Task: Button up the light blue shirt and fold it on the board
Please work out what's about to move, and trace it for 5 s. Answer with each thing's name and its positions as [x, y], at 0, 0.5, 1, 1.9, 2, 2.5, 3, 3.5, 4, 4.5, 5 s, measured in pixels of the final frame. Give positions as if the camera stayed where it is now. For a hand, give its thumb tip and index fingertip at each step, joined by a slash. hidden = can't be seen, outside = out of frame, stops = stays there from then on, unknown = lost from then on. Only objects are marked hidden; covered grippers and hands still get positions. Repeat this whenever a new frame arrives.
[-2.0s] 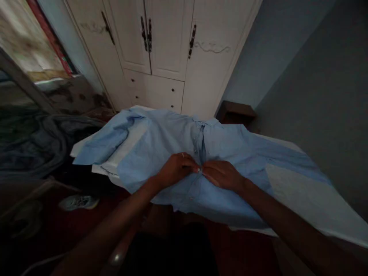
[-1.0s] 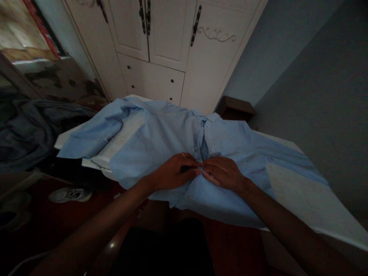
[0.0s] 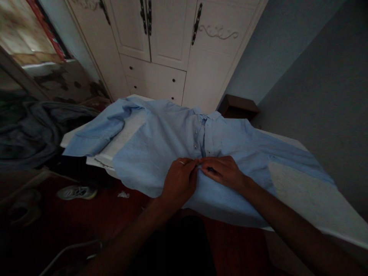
left hand: [196, 169]/[201, 161] [197, 170]/[199, 157] [197, 169]/[196, 159] [197, 173]/[200, 174] [198, 174]/[201, 174] [196, 169]/[197, 169] [194, 163]/[188, 167] [195, 163]/[188, 167] [194, 166]/[190, 169] [197, 166]/[194, 161] [196, 164]/[192, 165]
right hand: [203, 169]/[203, 170] [202, 169]/[204, 169] [201, 167]/[202, 166] [206, 167]/[204, 169] [205, 169]/[205, 168] [202, 170]/[200, 171] [203, 172]/[199, 174] [203, 172]/[201, 172] [200, 172]/[201, 172] [199, 172]/[201, 174] [196, 172]/[200, 173]

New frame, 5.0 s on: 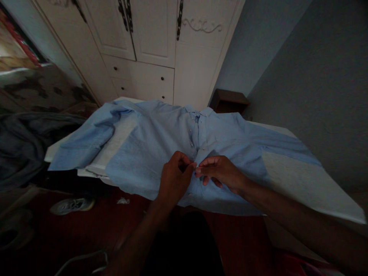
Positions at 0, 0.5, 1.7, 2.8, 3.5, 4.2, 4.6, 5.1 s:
left hand: [193, 164]/[189, 165] [193, 164]/[185, 163] [176, 175]/[171, 155] [178, 180]/[165, 153] [170, 163]/[174, 167] [173, 161]/[179, 166] [165, 160]/[167, 164] [137, 210]/[139, 213]
right hand: [194, 171]/[198, 171] [195, 172]/[198, 173] [239, 182]/[234, 162] unknown

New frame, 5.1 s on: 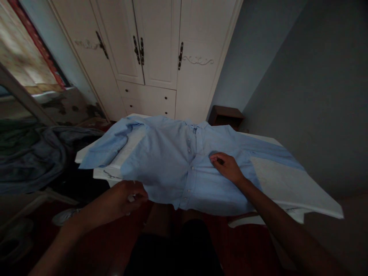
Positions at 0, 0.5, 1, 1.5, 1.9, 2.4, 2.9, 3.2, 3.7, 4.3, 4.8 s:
light blue button-up shirt: [193, 159] [193, 160] [194, 159] [194, 159] [195, 157] [194, 154] [194, 152] stops
left hand: [146, 198]/[147, 202] [144, 192]/[154, 177] [186, 156]/[190, 152] [188, 152]/[192, 153] [192, 150]/[195, 152] [192, 151]/[196, 154] [193, 152]/[194, 153] [193, 152]/[195, 153] [195, 151]/[196, 152] [196, 149]/[198, 152] [195, 151]/[199, 151]
right hand: [212, 160]/[209, 160] [212, 160]/[209, 161] [211, 160]/[207, 157] [210, 162]/[205, 159] [211, 161]/[206, 160] [213, 156]/[207, 151] [205, 156]/[194, 156] [207, 158]/[197, 161] [199, 149]/[198, 154] [201, 150]/[197, 150] [199, 151]/[197, 150]

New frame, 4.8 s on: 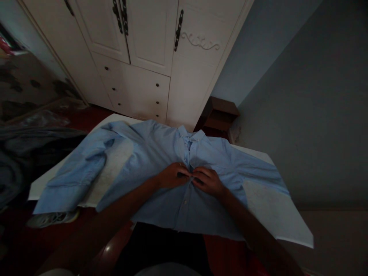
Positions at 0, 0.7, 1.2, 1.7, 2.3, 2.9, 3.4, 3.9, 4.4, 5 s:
left hand: [190, 179]/[194, 179] [187, 178]/[192, 179] [189, 178]/[192, 171] [188, 177]/[188, 175] [188, 177]/[188, 178] [187, 178]/[189, 177] [190, 178]/[192, 174] [189, 178]/[192, 176] [188, 180]/[190, 164] [188, 185]/[185, 160]
right hand: [193, 179]/[191, 176] [192, 180]/[192, 176] [191, 180]/[191, 177] [192, 179]/[190, 177] [191, 183]/[191, 183] [190, 182]/[191, 183] [191, 182]/[192, 183] [190, 181]/[191, 183] [213, 174]/[216, 163] [228, 176]/[224, 174]

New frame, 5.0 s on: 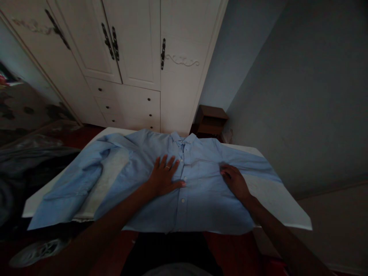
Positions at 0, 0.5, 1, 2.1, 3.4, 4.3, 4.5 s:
left hand: [184, 185]/[180, 162] [179, 166]/[177, 160] [180, 162]/[185, 162] [184, 160]/[184, 157] [185, 159]/[188, 161] [188, 165]/[190, 162] [185, 163]/[190, 161]
right hand: [222, 172]/[219, 171] [224, 168]/[219, 166] [192, 164]/[184, 166] [187, 162]/[187, 163] [191, 160]/[186, 162] [190, 163]/[188, 164] [189, 163]/[189, 163]

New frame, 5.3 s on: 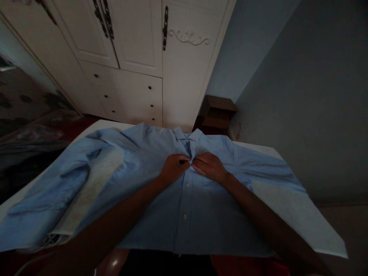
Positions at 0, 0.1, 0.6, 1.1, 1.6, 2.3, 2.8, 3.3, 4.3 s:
left hand: [187, 163]/[192, 161] [187, 163]/[192, 161] [187, 163]/[192, 161] [189, 164]/[193, 163] [191, 162]/[191, 165] [187, 163]/[186, 162] [163, 146]/[160, 138] [153, 148]/[145, 136] [179, 145]/[185, 146]
right hand: [193, 165]/[194, 166] [193, 166]/[193, 166] [193, 166]/[192, 167] [190, 166]/[192, 167] [191, 166]/[191, 168] [193, 163]/[194, 167] [230, 163]/[229, 157] [237, 161]/[234, 164] [194, 145]/[192, 147]

